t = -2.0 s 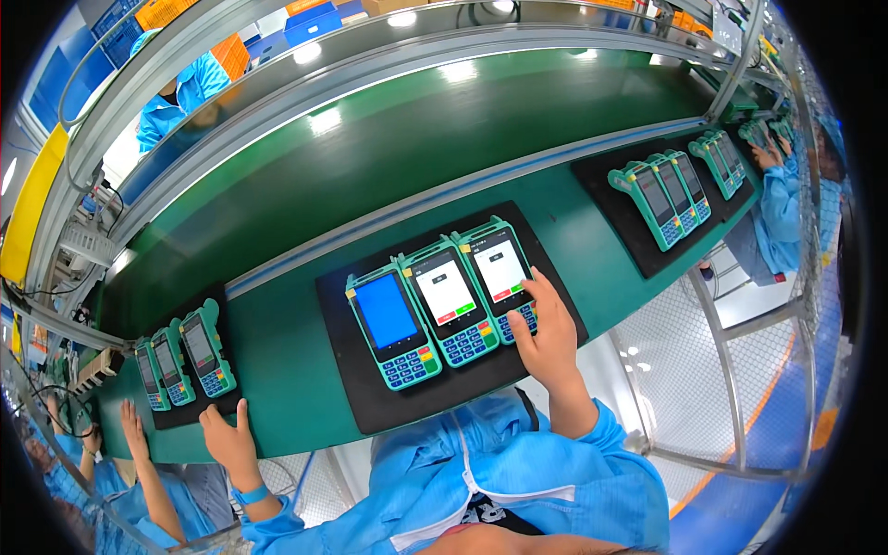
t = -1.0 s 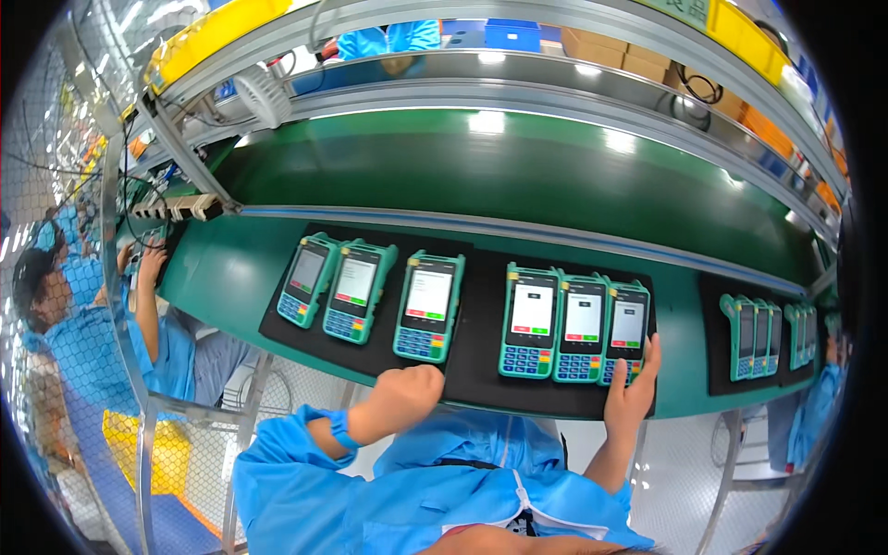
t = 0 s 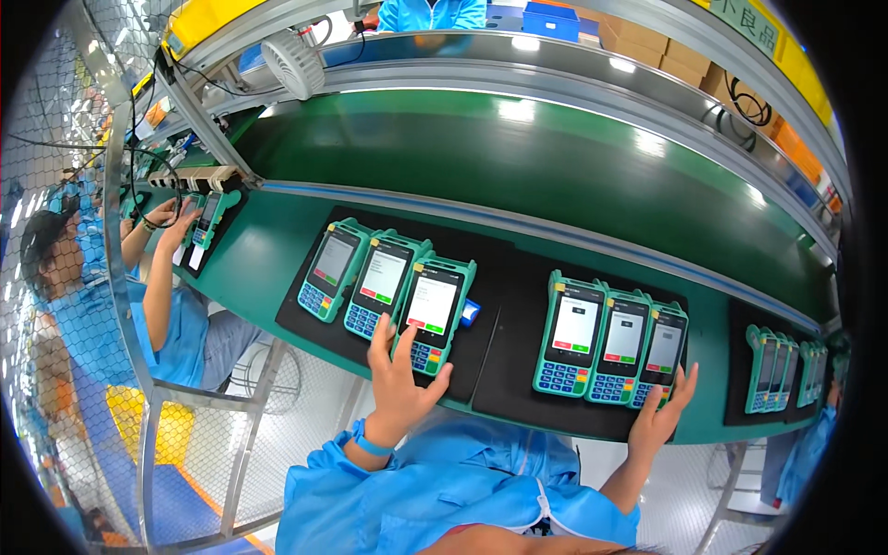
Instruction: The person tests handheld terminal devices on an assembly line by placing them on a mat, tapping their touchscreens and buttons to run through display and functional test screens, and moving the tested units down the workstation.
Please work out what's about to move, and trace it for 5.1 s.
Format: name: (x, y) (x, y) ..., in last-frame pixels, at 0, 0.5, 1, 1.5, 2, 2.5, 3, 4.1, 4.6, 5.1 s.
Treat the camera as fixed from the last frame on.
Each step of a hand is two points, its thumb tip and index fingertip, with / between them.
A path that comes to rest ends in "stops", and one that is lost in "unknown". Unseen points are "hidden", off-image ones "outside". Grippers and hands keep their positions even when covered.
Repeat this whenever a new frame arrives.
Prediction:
left hand: (443, 366)/(408, 324) (375, 324)/(347, 294) (338, 313)/(321, 278) (328, 328)/(288, 292) (539, 418)/(532, 341) (544, 405)/(535, 337) (541, 403)/(538, 340) (541, 395)/(535, 339) (559, 393)/(576, 339) (554, 396)/(542, 320)
right hand: (660, 385)/(696, 365) (662, 386)/(695, 366) (662, 385)/(696, 365) (604, 391)/(626, 371) (622, 398)/(648, 374) (668, 383)/(677, 363) (664, 383)/(679, 363) (665, 382)/(675, 366) (663, 381)/(674, 363) (654, 381)/(673, 363)

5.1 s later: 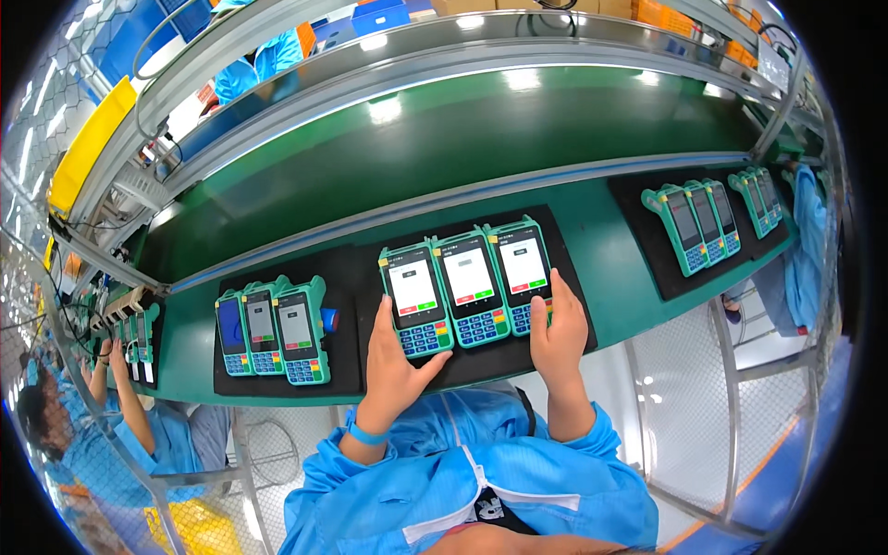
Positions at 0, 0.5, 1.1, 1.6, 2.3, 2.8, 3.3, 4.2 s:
left hand: (445, 356)/(387, 299) (448, 358)/(389, 297) (451, 367)/(393, 302) (448, 370)/(396, 312) (443, 365)/(391, 308) (446, 366)/(394, 310) (370, 392)/(334, 365) (416, 372)/(350, 326)
right hand: (536, 300)/(555, 274) (541, 307)/(552, 274) (553, 313)/(558, 284) (555, 302)/(562, 277) (527, 315)/(537, 295) (462, 347)/(473, 313) (540, 303)/(555, 264) (558, 305)/(567, 275)

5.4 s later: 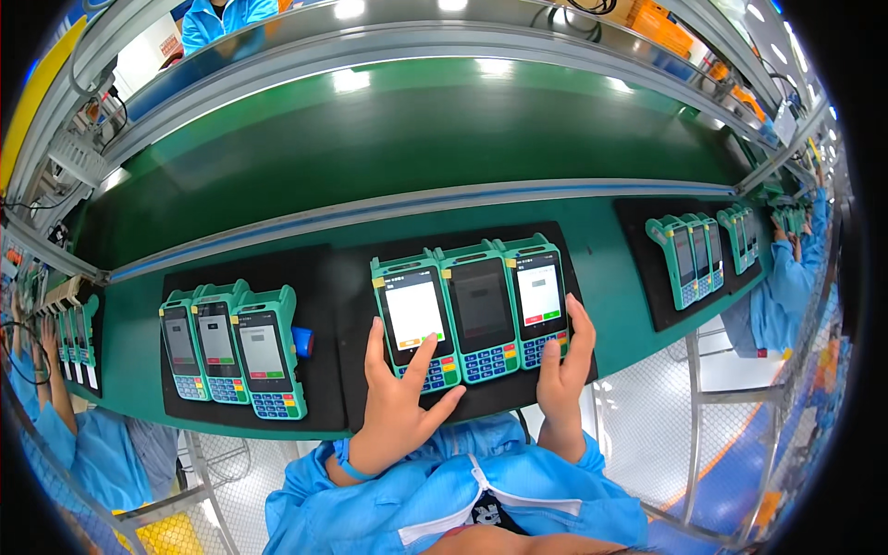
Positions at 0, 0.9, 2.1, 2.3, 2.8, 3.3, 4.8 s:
black mat: (250, 343) (250, 343) (250, 343) (250, 343) (265, 336) (248, 335) (270, 338)
black mat: (465, 319) (465, 319) (465, 319) (465, 319) (460, 312) (465, 320) (370, 343)
green handheld terminal: (481, 312) (481, 312) (481, 312) (481, 312) (486, 311) (479, 310) (463, 318)
green handheld terminal: (538, 301) (538, 301) (538, 301) (538, 301) (541, 297) (541, 298) (520, 309)
green handheld terminal: (219, 344) (219, 344) (219, 344) (219, 344) (238, 336) (223, 341) (237, 345)
green handheld terminal: (266, 355) (266, 355) (266, 355) (266, 355) (289, 347) (271, 347) (279, 343)
right hand: (547, 341)/(569, 302) (533, 342)/(560, 302) (551, 330)/(567, 295) (548, 330)/(565, 294) (551, 327)/(569, 291) (533, 329)/(565, 292) (282, 360)/(314, 316)

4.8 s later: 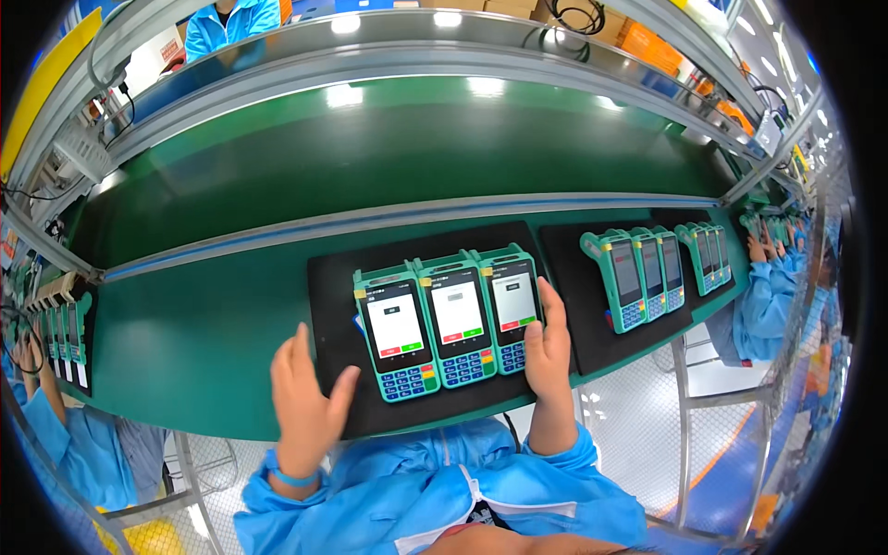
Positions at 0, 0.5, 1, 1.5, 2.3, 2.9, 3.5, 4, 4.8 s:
left hand: (351, 373)/(300, 327) (433, 400)/(412, 352) (431, 398)/(366, 333) (428, 399)/(362, 332) (431, 391)/(364, 329) (424, 401)/(356, 332) (430, 402)/(364, 333) stops
right hand: (528, 321)/(543, 282) (538, 325)/(541, 290) (535, 325)/(542, 292) (539, 327)/(533, 322) (417, 446)/(424, 442) (481, 470)/(477, 467) (546, 337)/(540, 326) (533, 338)/(533, 323) (547, 327)/(555, 294)

